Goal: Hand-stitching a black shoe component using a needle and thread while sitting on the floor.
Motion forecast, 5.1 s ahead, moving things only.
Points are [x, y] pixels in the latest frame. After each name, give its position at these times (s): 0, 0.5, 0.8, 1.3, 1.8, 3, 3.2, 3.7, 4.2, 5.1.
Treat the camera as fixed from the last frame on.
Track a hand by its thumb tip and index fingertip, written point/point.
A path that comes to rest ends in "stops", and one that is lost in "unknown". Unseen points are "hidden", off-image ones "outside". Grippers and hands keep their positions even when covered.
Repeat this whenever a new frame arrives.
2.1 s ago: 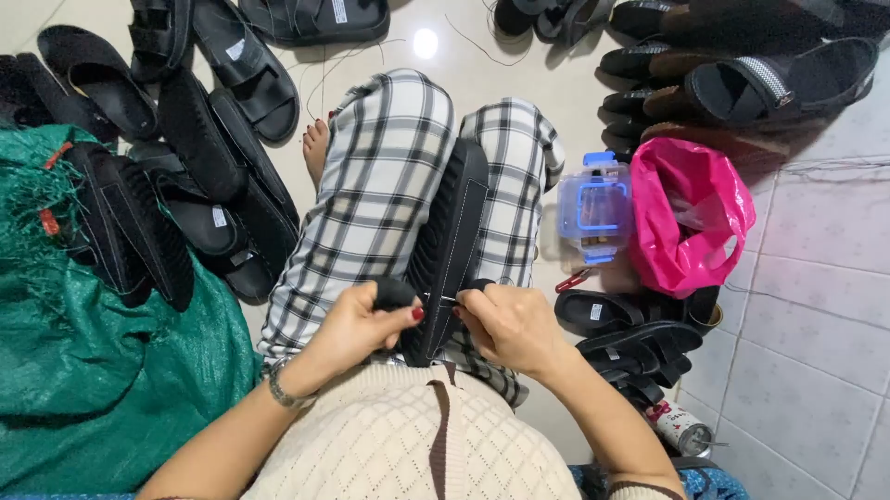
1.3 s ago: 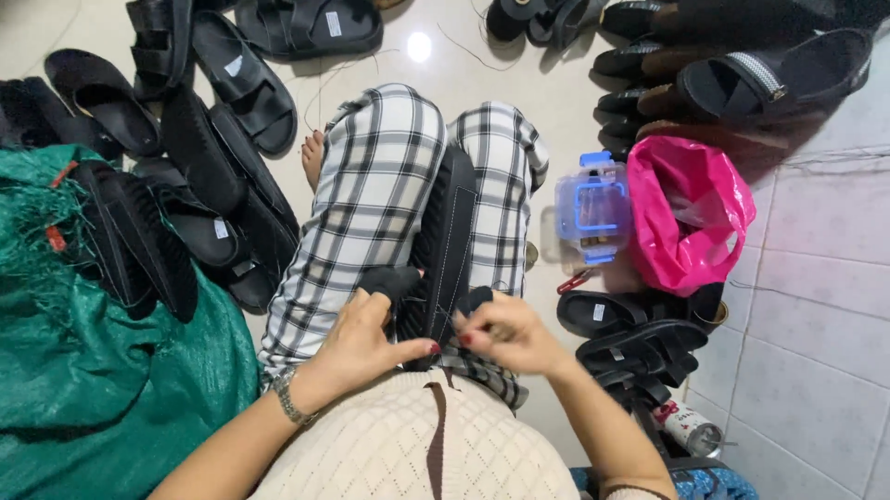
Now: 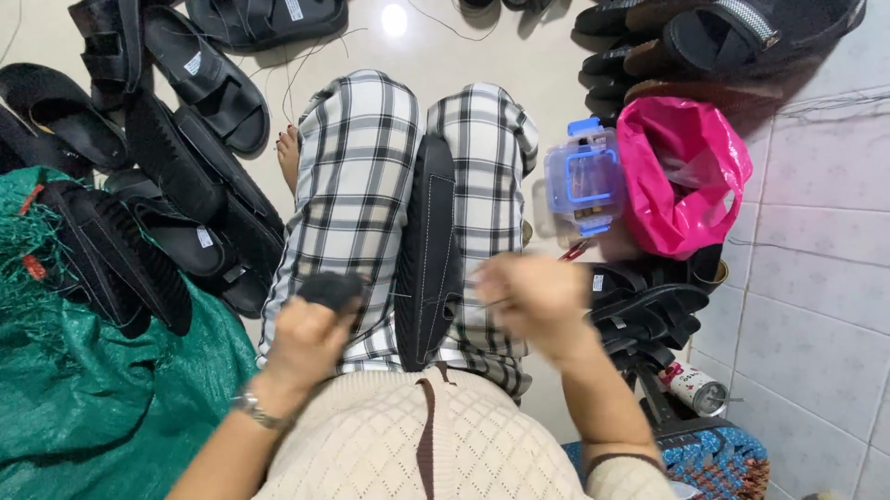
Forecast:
stitching awl: [506, 315] [502, 308] [502, 267] [455, 249] [562, 232] [458, 286] [455, 285] [438, 278] [425, 284] [466, 302]
thin sewing thread: [403, 294] [402, 300] [423, 297] hidden hidden hidden hidden hidden [410, 287] [437, 288]
left hand: [369, 309]/[348, 325] [378, 347]/[362, 362] [405, 309]/[360, 318] [437, 354]/[383, 335] [131, 317]/[133, 287] [420, 339]/[423, 231] [421, 336]/[424, 232] [388, 333]/[386, 315] [428, 335]/[399, 304] [429, 340]/[398, 294]
right hand: [484, 274]/[479, 269] [479, 309]/[475, 306] [470, 263]/[467, 272] [413, 245]/[443, 204] [563, 246]/[555, 220] [474, 298]/[438, 281] [468, 302]/[437, 283] [458, 289]/[455, 283] [452, 293]/[441, 278] [487, 304]/[471, 296]

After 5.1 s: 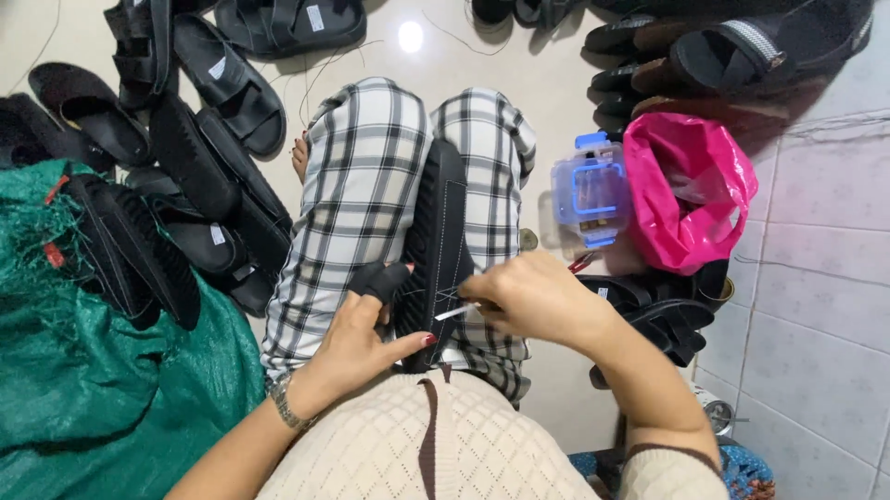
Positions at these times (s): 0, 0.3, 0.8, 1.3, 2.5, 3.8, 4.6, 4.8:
stitching awl: [470, 307] [458, 311] [503, 284] [510, 265] [481, 282] hidden [519, 290] [509, 286]
thin sewing thread: [442, 292] [417, 292] [446, 288] [442, 291] hidden hidden [447, 292] [449, 291]
left hand: [433, 343]/[404, 298] [390, 306]/[388, 286] [398, 319]/[369, 326] [418, 313]/[376, 326] [422, 336]/[424, 229] [445, 329]/[404, 314] [433, 333]/[413, 261] [435, 333]/[417, 259]
right hand: [490, 309]/[475, 301] [467, 310]/[468, 301] [478, 288]/[478, 255] [473, 260]/[478, 271] [492, 302]/[453, 274] [480, 299]/[446, 280] [479, 327]/[476, 291] [480, 311]/[482, 307]

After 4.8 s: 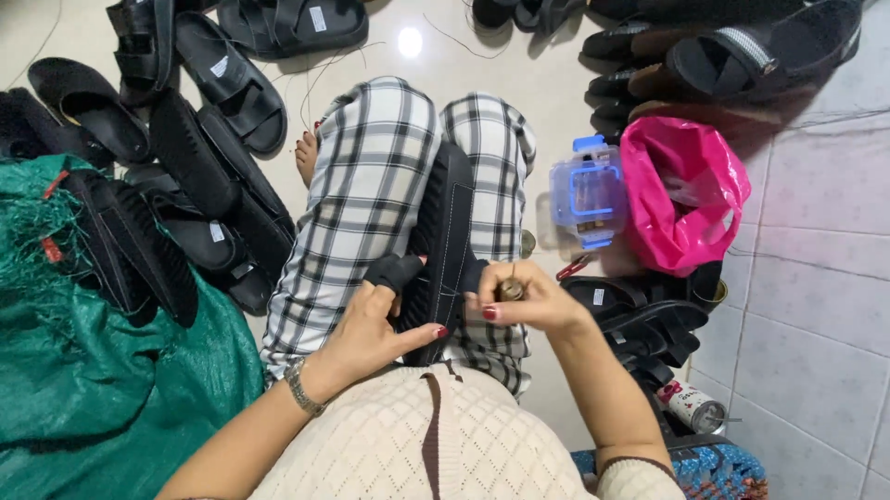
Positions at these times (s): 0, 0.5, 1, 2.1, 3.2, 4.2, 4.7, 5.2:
stitching awl: [510, 289] [459, 314] [502, 294] hidden hidden [441, 280] [471, 283] [503, 286]
thin sewing thread: [451, 293] [420, 288] [454, 290] hidden hidden [420, 279] [444, 289] [447, 286]
left hand: [436, 335]/[419, 261] [408, 297]/[400, 286] [416, 318]/[374, 317] [200, 249]/[172, 253] [429, 335]/[431, 225] [403, 308]/[413, 296] [440, 328]/[392, 304] [434, 338]/[408, 253]
right hand: [482, 313]/[484, 310] [473, 313]/[465, 309] [478, 310]/[477, 246] [511, 287]/[491, 243] [477, 301]/[451, 275] [464, 296]/[462, 290] [546, 329]/[507, 303] [472, 300]/[475, 280]

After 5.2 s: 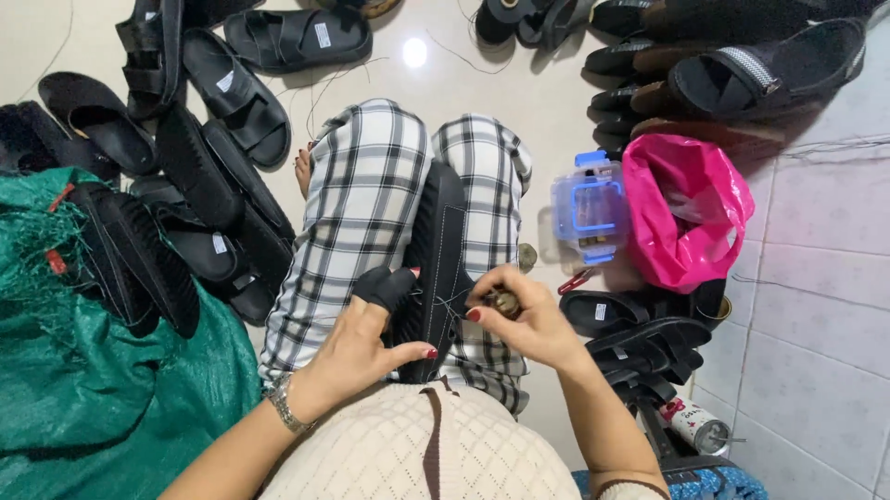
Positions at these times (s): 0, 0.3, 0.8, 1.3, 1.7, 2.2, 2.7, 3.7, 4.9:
black sandal with white stitching: [435, 267] [444, 268] [435, 272] [435, 272] [435, 272] [429, 259] [433, 270] [436, 234] [438, 268]
stitching awl: [503, 301] [500, 305] [503, 314] [506, 322] [539, 280] [470, 255] [479, 256] [454, 244] [485, 292]
thin sewing thread: [448, 301] [459, 296] [412, 290] [445, 297] [443, 298] hidden hidden hidden hidden
left hand: [434, 353]/[409, 267] [436, 350]/[412, 270] [352, 292]/[341, 300] [392, 339]/[352, 346] [421, 305]/[378, 324] [424, 357]/[382, 349] [439, 399]/[408, 331] [438, 334]/[413, 276] [422, 336]/[431, 227]
right hand: [472, 316]/[475, 295] [494, 309]/[490, 297] [593, 250]/[590, 248] [486, 326]/[490, 311] [516, 278]/[505, 295] [424, 263]/[472, 206] [446, 265]/[462, 214] [421, 239]/[472, 152] [493, 320]/[455, 279]

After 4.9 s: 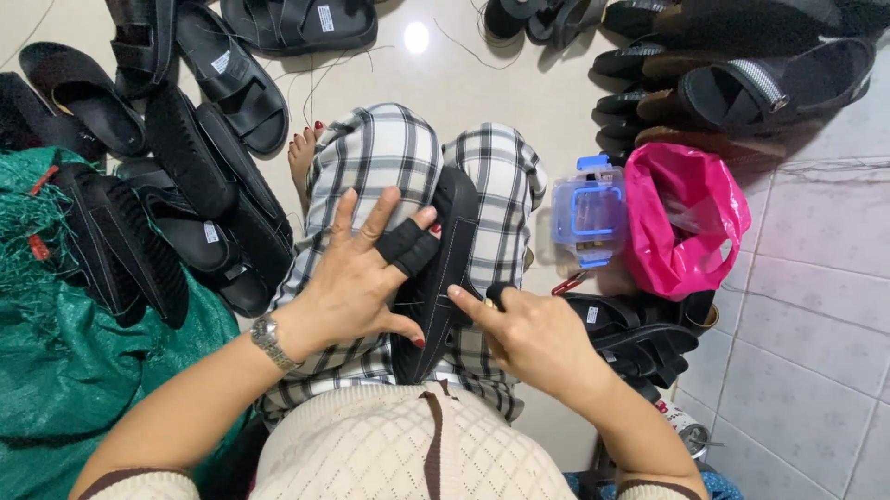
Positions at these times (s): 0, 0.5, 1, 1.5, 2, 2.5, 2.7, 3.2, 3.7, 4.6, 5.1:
stitching awl: [487, 303] [457, 311] [455, 294] [488, 308] [525, 324] [592, 300] [617, 291] [526, 300] [566, 251] [495, 291] hidden
thin sewing thread: hidden hidden [430, 292] [459, 300] [463, 303] [425, 287] [425, 287] [447, 300] hidden hidden hidden
left hand: [419, 342]/[436, 234] [425, 347]/[447, 238] [411, 316]/[423, 304] [429, 329]/[412, 276] [447, 336]/[428, 273] [327, 267]/[315, 285] [279, 264]/[284, 226] [429, 321]/[429, 296] [312, 343]/[310, 354] [420, 328]/[434, 220] [422, 331]/[440, 226]
right hand: [493, 331]/[457, 288] [468, 309]/[447, 291] [473, 304]/[470, 296] [533, 342]/[512, 304] [515, 345]/[507, 347] [599, 256]/[604, 257] [596, 277]/[606, 248] [500, 308]/[494, 317] [543, 249]/[555, 214] [491, 306]/[457, 280] [476, 313]/[447, 279]

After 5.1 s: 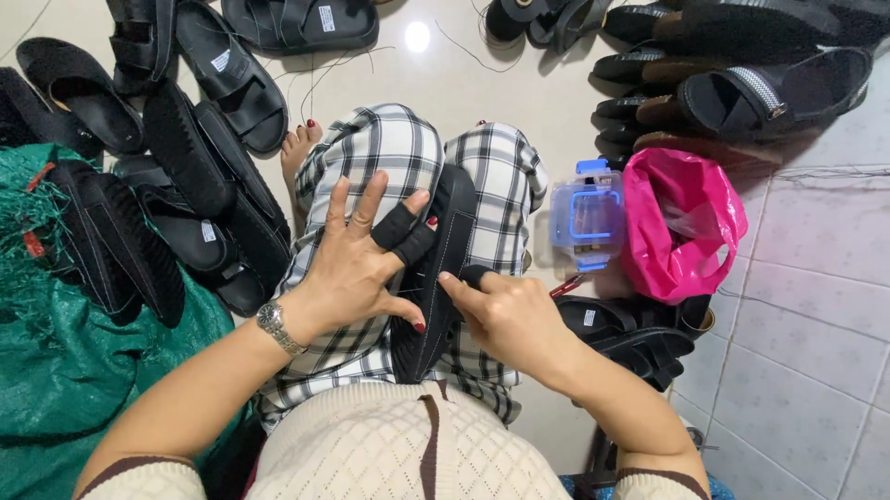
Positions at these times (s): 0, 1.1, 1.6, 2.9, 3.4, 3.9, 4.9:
stitching awl: hidden [505, 319] [532, 302] [483, 302] [641, 268] [528, 294] [485, 256]
thin sewing thread: hidden [447, 286] [448, 284] [415, 277] [422, 272] [455, 280] hidden
left hand: [422, 327]/[439, 223] [410, 318]/[386, 254] [429, 320]/[409, 254] [363, 286]/[359, 269] [218, 250]/[197, 273] [412, 320]/[395, 349] [415, 384]/[386, 354]
right hand: [475, 308]/[446, 274] [489, 313]/[480, 281] [497, 318]/[501, 322] [491, 309]/[476, 301] [634, 242]/[637, 232] [487, 298]/[481, 304] [455, 251]/[451, 255]

